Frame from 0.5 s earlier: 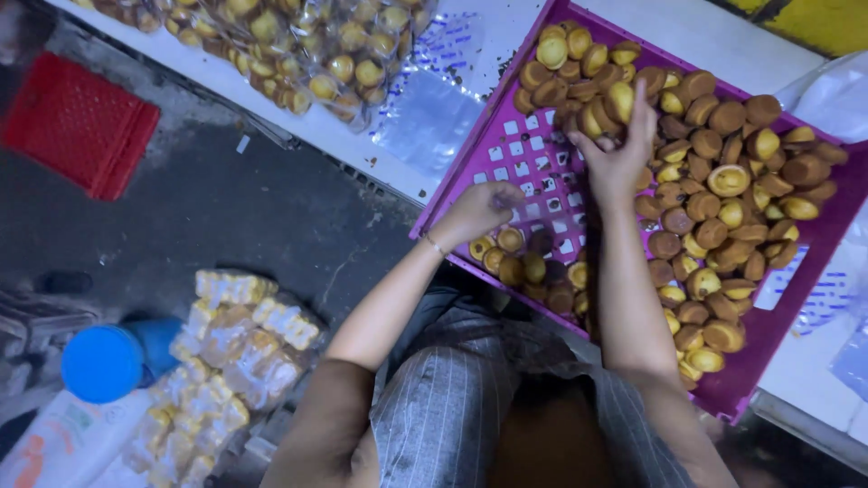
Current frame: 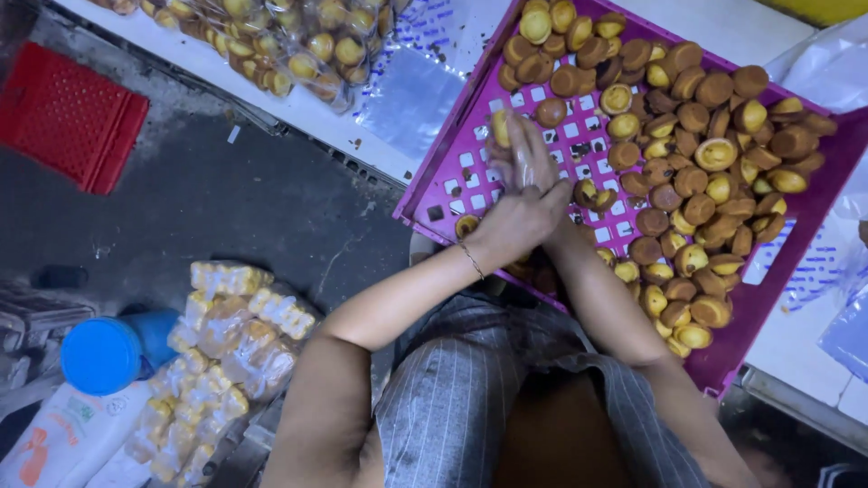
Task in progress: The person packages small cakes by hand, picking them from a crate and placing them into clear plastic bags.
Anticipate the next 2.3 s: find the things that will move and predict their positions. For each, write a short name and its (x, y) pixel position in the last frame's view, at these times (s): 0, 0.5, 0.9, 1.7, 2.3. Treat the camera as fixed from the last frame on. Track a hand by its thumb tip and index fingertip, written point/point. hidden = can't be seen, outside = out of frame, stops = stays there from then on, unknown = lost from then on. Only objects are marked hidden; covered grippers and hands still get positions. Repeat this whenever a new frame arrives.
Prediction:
clear plastic bag: (521, 155) (492, 144) (485, 162) (492, 155) (481, 117)
handful of small yellow cakes: (503, 130) (484, 138) (477, 164) (486, 162) (471, 106)
left hand: (543, 201)/(561, 196) (520, 173)/(540, 153) (454, 156)/(479, 143) (469, 152)/(501, 118) (480, 93)/(494, 103)
right hand: (515, 184)/(507, 151) (482, 191)/(486, 165) (527, 129)/(539, 116) (612, 126)/(625, 109) (498, 134)/(508, 145)

